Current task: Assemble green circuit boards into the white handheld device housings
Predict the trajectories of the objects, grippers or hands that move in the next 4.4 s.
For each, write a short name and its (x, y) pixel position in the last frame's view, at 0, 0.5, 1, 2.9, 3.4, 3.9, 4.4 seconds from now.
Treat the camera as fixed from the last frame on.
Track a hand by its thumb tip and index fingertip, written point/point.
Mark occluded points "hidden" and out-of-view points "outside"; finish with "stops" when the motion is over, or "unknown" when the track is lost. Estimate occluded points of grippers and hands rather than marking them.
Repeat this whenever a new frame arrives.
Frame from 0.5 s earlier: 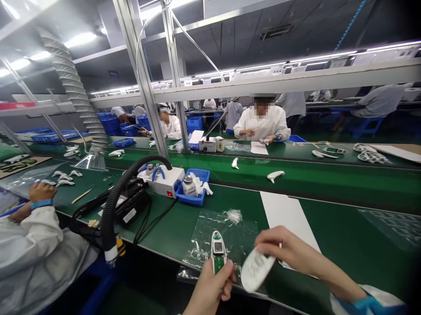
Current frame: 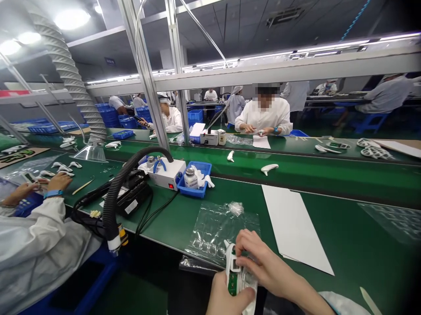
white housing with green circuit board: (232, 270) (212, 261) hidden (178, 287) (100, 296) (100, 305) (136, 311)
white front cover with display window and buttons: (249, 282) (228, 269) hidden (194, 276) (115, 281) (115, 287) (159, 292)
left hand: (251, 294)/(242, 281) (234, 271)/(223, 273) unknown
right hand: (240, 253)/(243, 261) (233, 233)/(234, 240) (247, 241)/(249, 251) (187, 270)/(187, 278) (116, 256)/(114, 282) (114, 266)/(114, 289) (163, 271)/(153, 293)

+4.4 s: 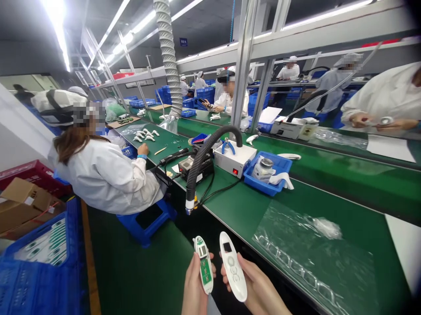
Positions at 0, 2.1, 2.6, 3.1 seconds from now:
white housing with green circuit board: (205, 265) hidden hidden outside
white front cover with display window and buttons: (232, 266) hidden hidden outside
long white paper sheet: (409, 249) outside outside outside
right hand: (238, 251)/(224, 262) outside outside outside

